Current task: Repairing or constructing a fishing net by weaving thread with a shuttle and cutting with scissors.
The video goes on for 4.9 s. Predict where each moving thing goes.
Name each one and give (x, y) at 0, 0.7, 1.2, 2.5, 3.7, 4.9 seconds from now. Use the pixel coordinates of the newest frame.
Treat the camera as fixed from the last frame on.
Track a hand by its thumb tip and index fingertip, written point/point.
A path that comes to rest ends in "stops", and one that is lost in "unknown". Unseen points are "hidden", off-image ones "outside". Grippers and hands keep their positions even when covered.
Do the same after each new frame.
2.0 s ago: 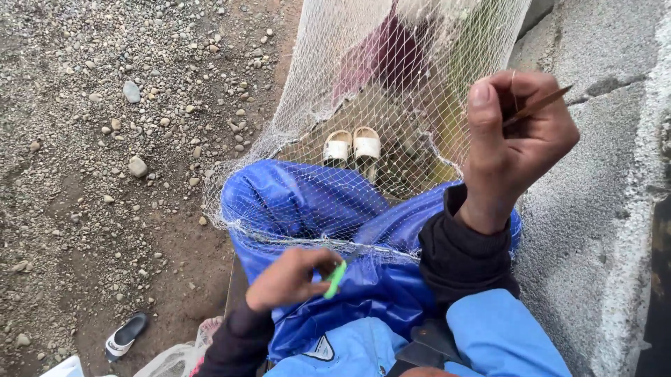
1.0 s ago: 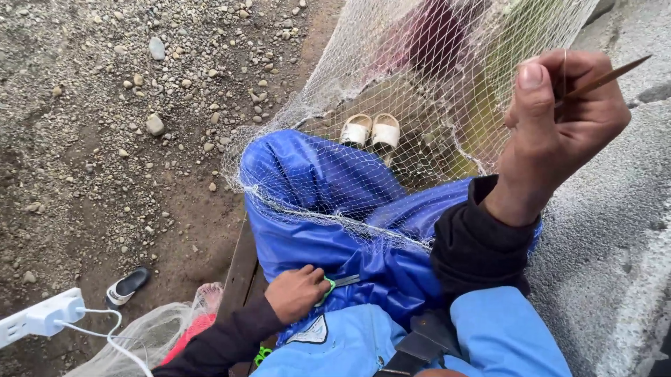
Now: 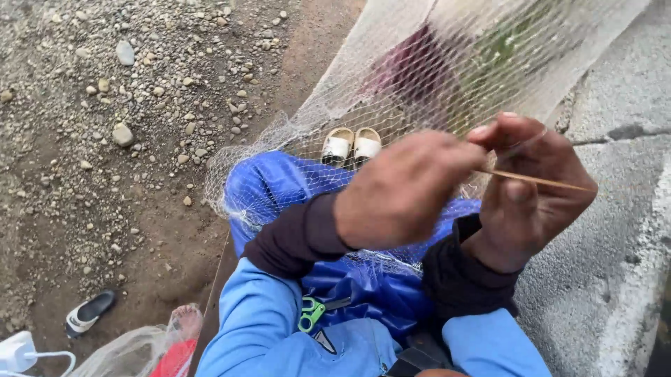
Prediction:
thin pointed netting shuttle: (493, 173) (358, 70) (288, 13) (414, 54) hidden hidden
white mesh fishing net: (404, 105) (421, 129) (438, 138) (437, 138) (429, 143) (436, 141)
left hand: (464, 172)/(483, 155) (381, 72)/(381, 70) (344, 26)/(320, 37) (447, 68)/(456, 18) (423, 115)/(448, 80) (404, 108)/(427, 80)
right hand: (513, 178)/(513, 129) (501, 111)/(500, 111) (535, 60)/(540, 71) (469, 93)/(485, 89) (472, 77)/(478, 73) (484, 71)/(477, 74)

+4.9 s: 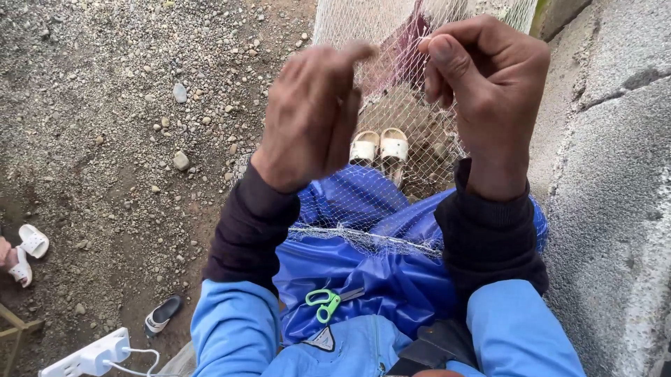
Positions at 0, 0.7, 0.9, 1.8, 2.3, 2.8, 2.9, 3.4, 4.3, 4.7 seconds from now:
thin pointed netting shuttle: hidden (320, 32) (324, 32) (437, 108) hidden hidden hidden hidden (325, 61) (329, 34)
white mesh fishing net: (401, 115) (401, 116) (401, 117) (386, 100) (402, 119) (408, 114) (405, 113) (401, 113) (410, 116) (406, 116)
left hand: (361, 86)/(373, 56) (368, 25)/(379, 18) (369, 34)/(382, 28) (465, 179)/(472, 190) (397, 61)/(422, 44) (395, 24)/outside (396, 32)/outside (395, 63)/(435, 23) (391, 68)/(384, 10) (380, 16)/(372, 11)
right hand: (431, 42)/(427, 46) (427, 39)/(430, 36) (429, 39)/(429, 36) (426, 40)/(427, 35) (428, 28)/(427, 23) (415, 28)/(419, 17) (411, 29)/(414, 17) (416, 34)/(413, 28) (439, 26)/(437, 29) (436, 28)/(434, 27)

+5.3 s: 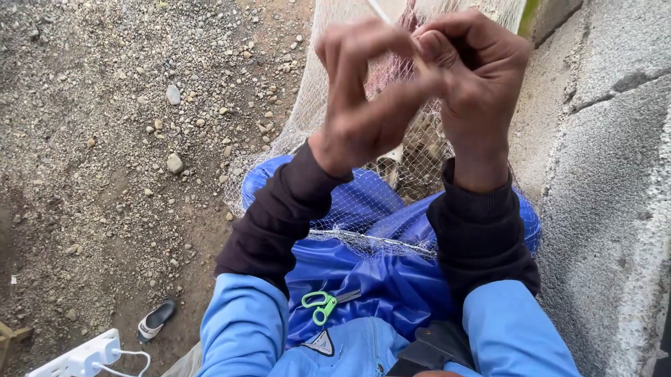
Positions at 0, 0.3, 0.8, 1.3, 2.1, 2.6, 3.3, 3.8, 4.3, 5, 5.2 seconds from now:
thin pointed netting shuttle: (407, 45) (369, 79) (320, 47) (375, 77) (336, 93) hidden hidden hidden hidden hidden (341, 164)
white mesh fishing net: (414, 131) (418, 117) (405, 116) (413, 148) (409, 152) (392, 121) (391, 120) (393, 122) (386, 123) (375, 124) (369, 124)
left hand: (443, 86)/(446, 81) (427, 119)/(431, 131) (393, 48)/(398, 52) (452, 109)/(451, 93) (414, 90)/(402, 60) (378, 44)/(392, 35) (371, 97)/(390, 63) (357, 142)/(378, 121) (346, 130)/(359, 108) (354, 173)/(367, 151) (376, 168)/(379, 149)
right hand: (420, 39)/(422, 34) (423, 29)/(423, 30) (437, 30)/(433, 30) (433, 39)/(423, 39) (410, 33)/(408, 24) (429, 28)/(419, 21) (404, 29)/(400, 19) (400, 32)/(396, 26) (410, 32)/(404, 29) (405, 54)/(397, 53) (424, 50)/(414, 43)

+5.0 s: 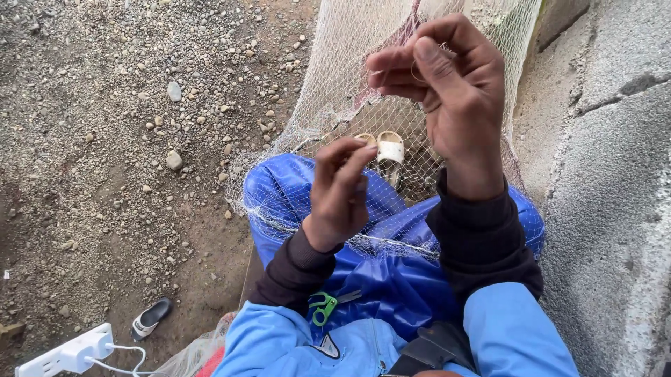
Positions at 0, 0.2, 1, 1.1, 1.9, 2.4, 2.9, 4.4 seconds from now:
green-handled scissors: (330, 303) (330, 303) (330, 303) (330, 303) (323, 304) (301, 286) (403, 114) (381, 120)
thin pointed netting shuttle: hidden (352, 157) (337, 151) (392, 147) stops
white mesh fishing net: (388, 117) (382, 117) (367, 125) (365, 121) (373, 117) (369, 116) (371, 81) (400, 95)
left hand: (361, 167)/(376, 146) (381, 164)/(386, 144) (385, 197)/(391, 177) (372, 218)/(373, 201) (304, 314)/(314, 292) (299, 299)/(320, 277) (395, 159)/(431, 117) (377, 171)/(402, 113)
right hand: (423, 47)/(415, 45) (443, 43)/(434, 35) (441, 37)/(427, 46) (441, 29)/(427, 42) (437, 29)/(426, 20) (449, 31)/(432, 28) (456, 39)/(446, 45) (454, 35)/(442, 42)

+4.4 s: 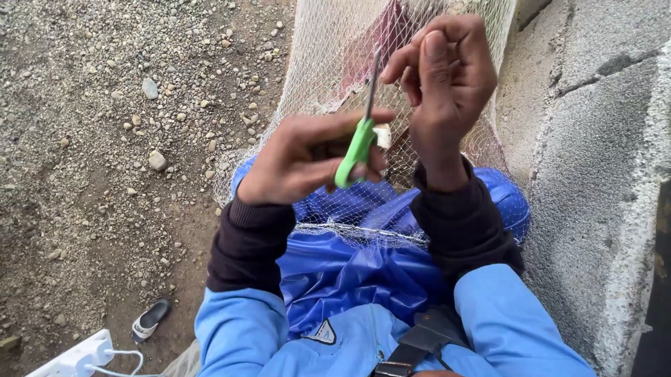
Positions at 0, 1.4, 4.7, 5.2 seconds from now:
green-handled scissors: (365, 128) hidden (332, 299) (332, 299)
thin pointed netting shuttle: (398, 141) hidden outside (437, 103)
white mesh fishing net: (383, 99) (378, 121) (413, 172) (451, 56)
left hand: (364, 178)/(385, 118) (376, 185)/(372, 182) (456, 27)/(465, 27) (477, 178)/(486, 181)
right hand: (433, 38)/(422, 45) (508, 11)/(509, 9) (363, 98)/(372, 102) (380, 71)/(383, 49)

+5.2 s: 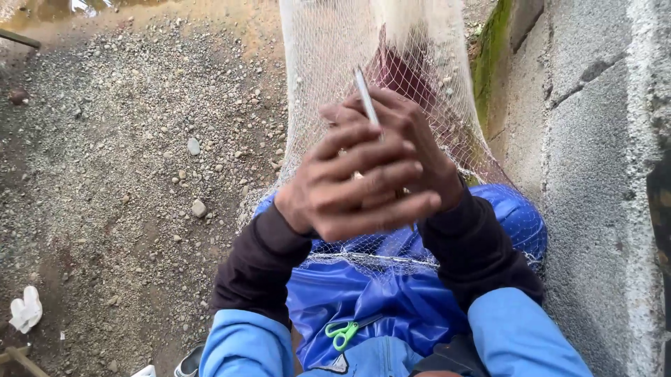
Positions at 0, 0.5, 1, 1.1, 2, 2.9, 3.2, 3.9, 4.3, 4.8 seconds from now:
thin pointed netting shuttle: (376, 126) hidden hidden hidden (350, 166) (361, 174) (361, 175) (297, 165) (313, 71) (325, 68)
white mesh fishing net: (404, 84) (362, 135) (362, 139) (360, 136) (322, 132) (334, 135) (336, 135) (353, 133) (360, 130) (362, 130)
left hand: (429, 187)/(437, 189) (333, 140)/(321, 113) (353, 136)/(343, 105) (355, 142)/(349, 111) (376, 157)/(369, 125) (387, 166)/(381, 136) (386, 166)/(381, 137) (313, 144)/(323, 123) (338, 63)/(335, 52) (344, 62)/(342, 54)
right hand: (345, 104)/(342, 85) (370, 88)/(363, 74) (358, 83)/(353, 66) (357, 80)/(353, 56) (355, 68)/(364, 50) (364, 69)/(373, 57) (366, 68)/(371, 55) (379, 58)/(372, 50) (376, 62)/(373, 50) (374, 64)/(371, 51)

